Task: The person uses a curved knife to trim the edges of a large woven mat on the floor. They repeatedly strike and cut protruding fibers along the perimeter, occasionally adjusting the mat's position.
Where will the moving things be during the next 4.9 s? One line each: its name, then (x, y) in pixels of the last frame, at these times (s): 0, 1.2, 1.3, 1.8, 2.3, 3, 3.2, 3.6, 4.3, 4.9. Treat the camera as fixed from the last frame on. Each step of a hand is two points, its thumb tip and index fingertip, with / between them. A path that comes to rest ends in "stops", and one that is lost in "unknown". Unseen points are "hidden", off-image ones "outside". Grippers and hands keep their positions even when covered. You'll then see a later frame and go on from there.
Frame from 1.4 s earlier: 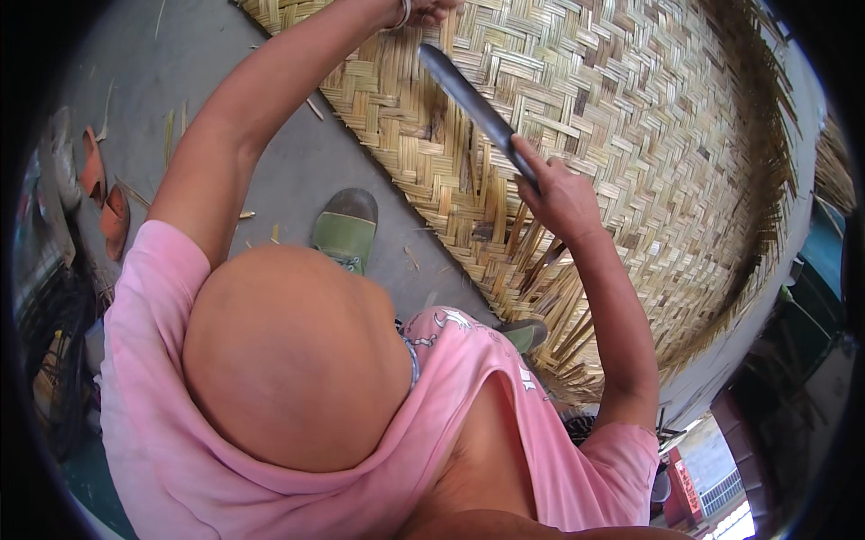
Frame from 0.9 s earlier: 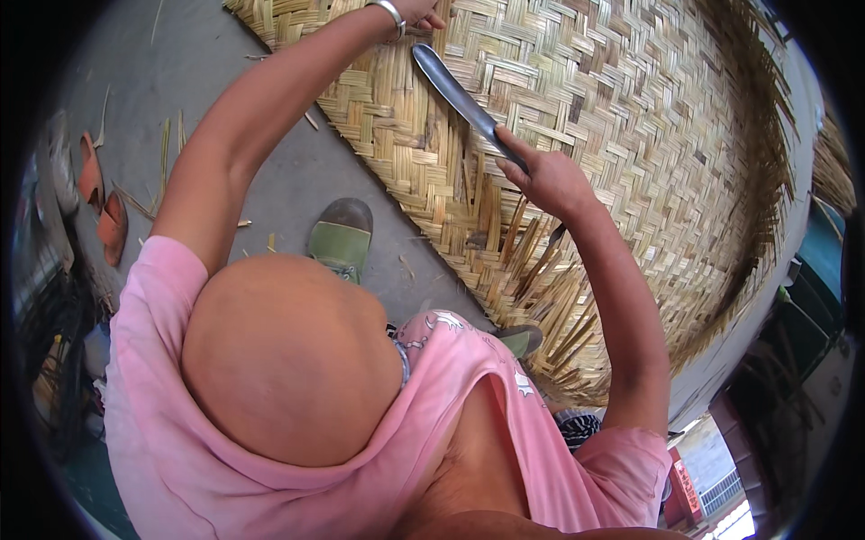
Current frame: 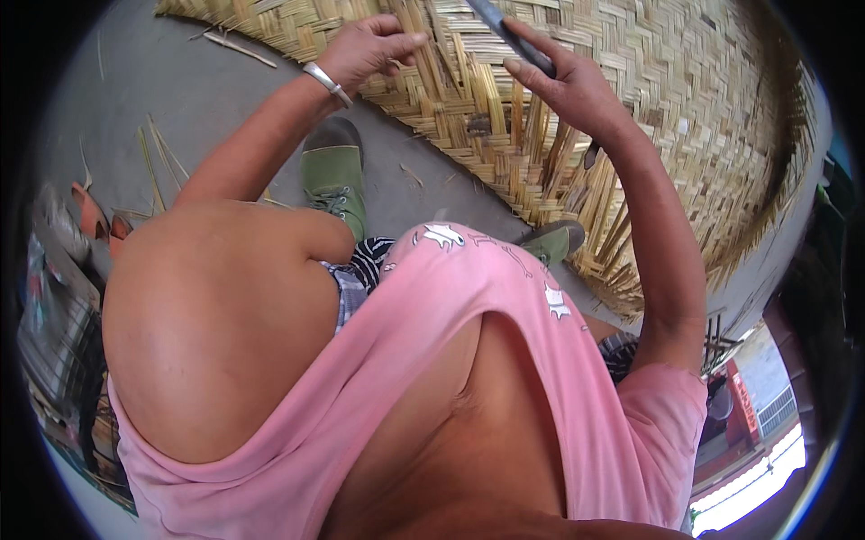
curved metal knife: (518, 45) (529, 85) (533, 91) (513, 115) (514, 110) (507, 110) (508, 111) (494, 98) (494, 98) (500, 101)
left hand: (426, 36)/(422, 39) (453, 55)/(449, 58) (449, 53)/(447, 58) (450, 52)/(436, 59) (442, 32)/(435, 52) (439, 30)/(438, 54) (448, 31)/(445, 53) (452, 31)/(443, 51) (454, 40)/(444, 52) (458, 53)/(415, 52)
right hand: (509, 66)/(510, 23) (534, 128)/(539, 78) (540, 137)/(543, 85) (529, 174)/(533, 127) (541, 170)/(531, 121) (540, 166)/(524, 123) (528, 161)/(525, 118) (504, 142)/(498, 95) (504, 143)/(497, 94) (509, 149)/(503, 99)

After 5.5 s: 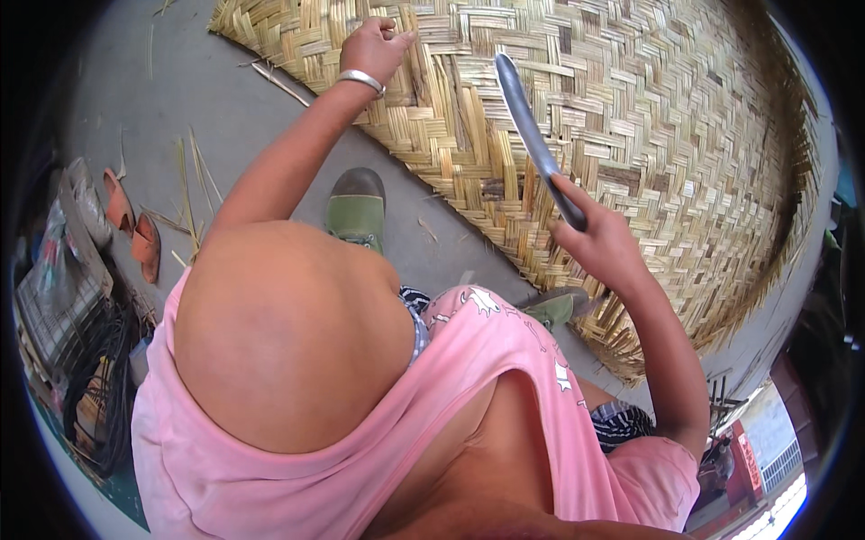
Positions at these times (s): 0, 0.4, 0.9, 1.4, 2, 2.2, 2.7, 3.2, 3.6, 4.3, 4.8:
curved metal knife: (543, 161) (475, 113) (469, 103) (459, 97) (462, 97) (482, 110) (440, 107) (468, 110) (532, 164) (669, 418) (656, 370)
left hand: (420, 35)/(403, 36) (416, 40)/(403, 56) (425, 38)/(414, 60) (425, 42)/(416, 61) (429, 58)/(400, 70) (427, 62)/(393, 70) (319, 33)/(328, 50) outside/(345, 15) outside (623, 77)/(614, 66) (572, 358)/(586, 372)
right hand: (558, 231)/(561, 183) (491, 163)/(491, 125) (485, 148)/(486, 112) (467, 137)/(467, 100) (473, 140)/(471, 103) (499, 160)/(495, 117) (470, 152)/(469, 101) (476, 180)/(484, 125) (525, 225)/(546, 170) (638, 422)/(650, 422) (634, 373)/(652, 374)

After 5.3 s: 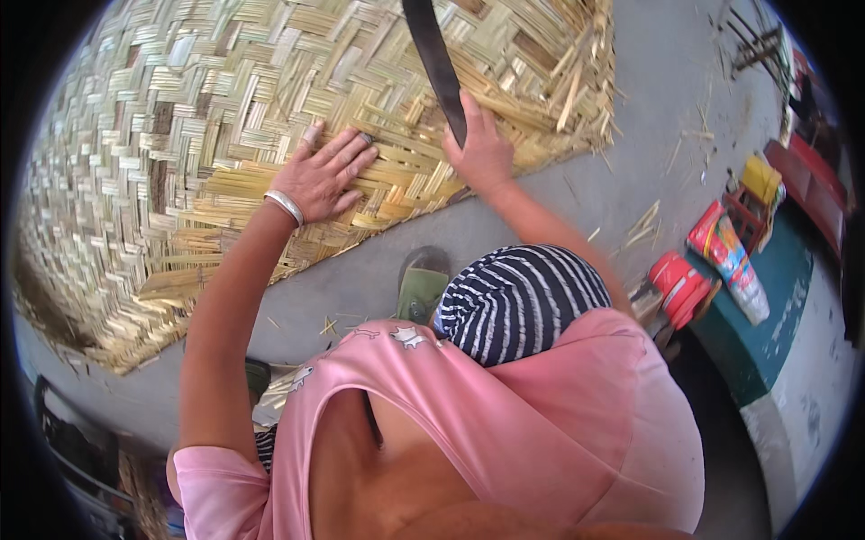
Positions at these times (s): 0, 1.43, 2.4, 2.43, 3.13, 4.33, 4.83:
curved metal knife: (447, 90) (558, 128) (273, 284) (269, 284) (211, 310) (181, 281) (185, 282)
left hand: (358, 193)/(373, 146) (355, 189)/(370, 145) (150, 272)/(143, 265) (147, 266)/(141, 257) (166, 256)/(171, 264) (151, 273)/(163, 265) (154, 265)/(161, 270)
right hand: (448, 132)/(466, 91) (579, 191)/(577, 128) (338, 294)/(294, 272) (333, 296)/(290, 273) (248, 319)/(223, 290) (199, 286)/(187, 256) (208, 287)/(195, 260)

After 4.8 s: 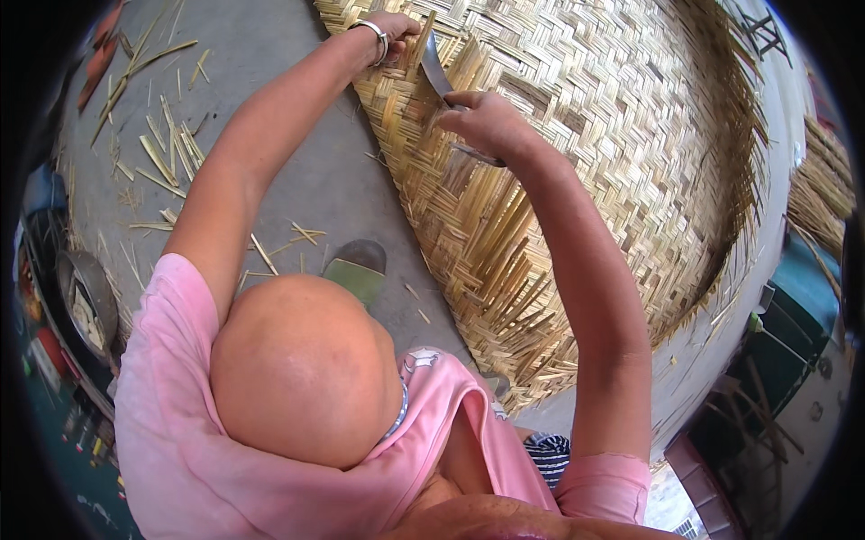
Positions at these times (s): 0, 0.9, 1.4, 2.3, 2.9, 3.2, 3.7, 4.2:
curved metal knife: (442, 86) (432, 81) (443, 110) (454, 122) (459, 108) (441, 101) stops
left hand: (423, 26)/(413, 33) (420, 30)/(407, 40) (420, 36)/(399, 32) (439, 52)/(422, 53) (433, 41)/(428, 50) (437, 40)/(424, 49) (440, 54)/(419, 59) (438, 60)/(405, 54)
right hand: (443, 123)/(451, 103) (433, 114)/(436, 99) (449, 151)/(453, 138) (459, 164)/(461, 140) (470, 129)/(467, 117) (435, 135)/(444, 117) (430, 134)/(438, 118) (432, 134)/(439, 122)

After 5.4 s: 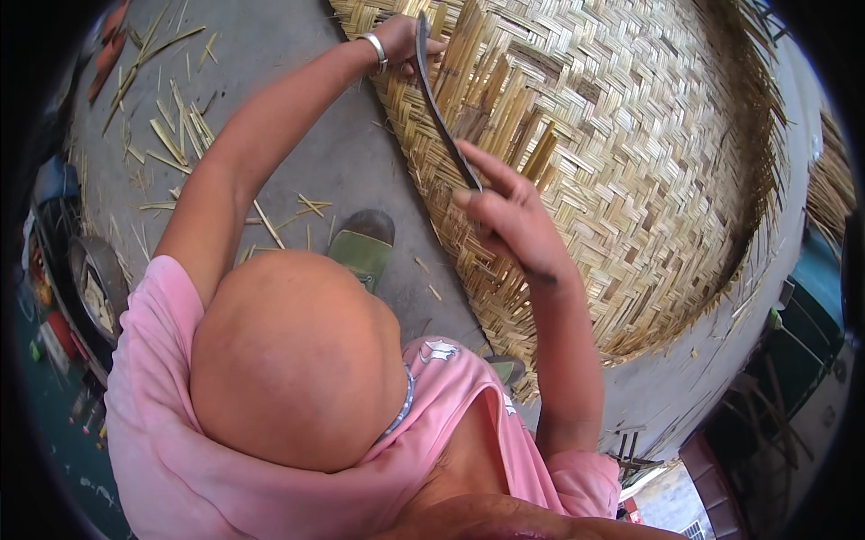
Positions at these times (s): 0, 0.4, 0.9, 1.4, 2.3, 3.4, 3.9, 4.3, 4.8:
curved metal knife: (445, 134) (465, 102) (451, 80) (450, 99) (461, 125) (458, 92) stops
left hand: (446, 48)/(431, 52) (443, 37)/(432, 47) (446, 38)/(428, 48) (449, 54)/(419, 49) (444, 54)/(433, 59) (458, 65)/(445, 67) (461, 46)/(447, 55) (453, 54)/(445, 61) (465, 69)/(433, 68)
right hand: (460, 204)/(455, 153) (472, 143)/(475, 123) (436, 116)/(453, 97) (439, 146)/(454, 133) (462, 174)/(469, 143) (442, 127)/(458, 110) (446, 130)/(458, 113) stops

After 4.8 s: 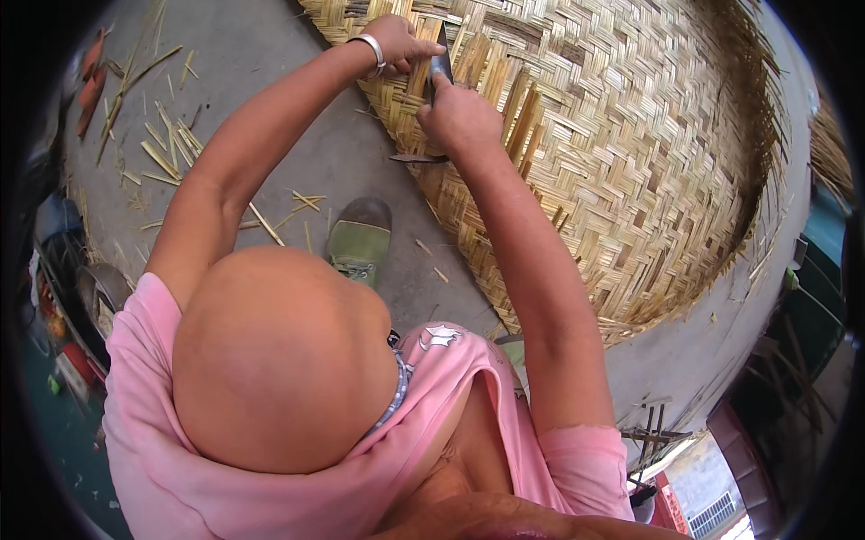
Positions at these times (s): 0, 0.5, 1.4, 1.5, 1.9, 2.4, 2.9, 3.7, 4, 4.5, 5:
curved metal knife: (441, 72) (463, 158) (462, 114) (462, 114) (451, 96) (449, 89) (487, 197) (474, 139) (468, 127) (464, 118) (465, 115)
left hand: (443, 47)/(412, 50) (435, 51)/(399, 47) (438, 62)/(426, 69) (439, 59)/(426, 67) (442, 53)/(433, 62) (450, 57)/(432, 66) (439, 56)/(428, 49) (450, 78)/(439, 80) (451, 68)/(433, 79) (451, 83)/(434, 89) (458, 73)/(440, 85)
right hand: (434, 105)/(441, 90) (480, 225)/(484, 191) (469, 162)/(472, 135) (469, 161)/(473, 136) (440, 141)/(455, 119) (439, 133)/(450, 103) (511, 274)/(507, 229) (483, 190)/(483, 156) (468, 175)/(476, 141) (451, 166)/(467, 129) (460, 165)/(472, 130)

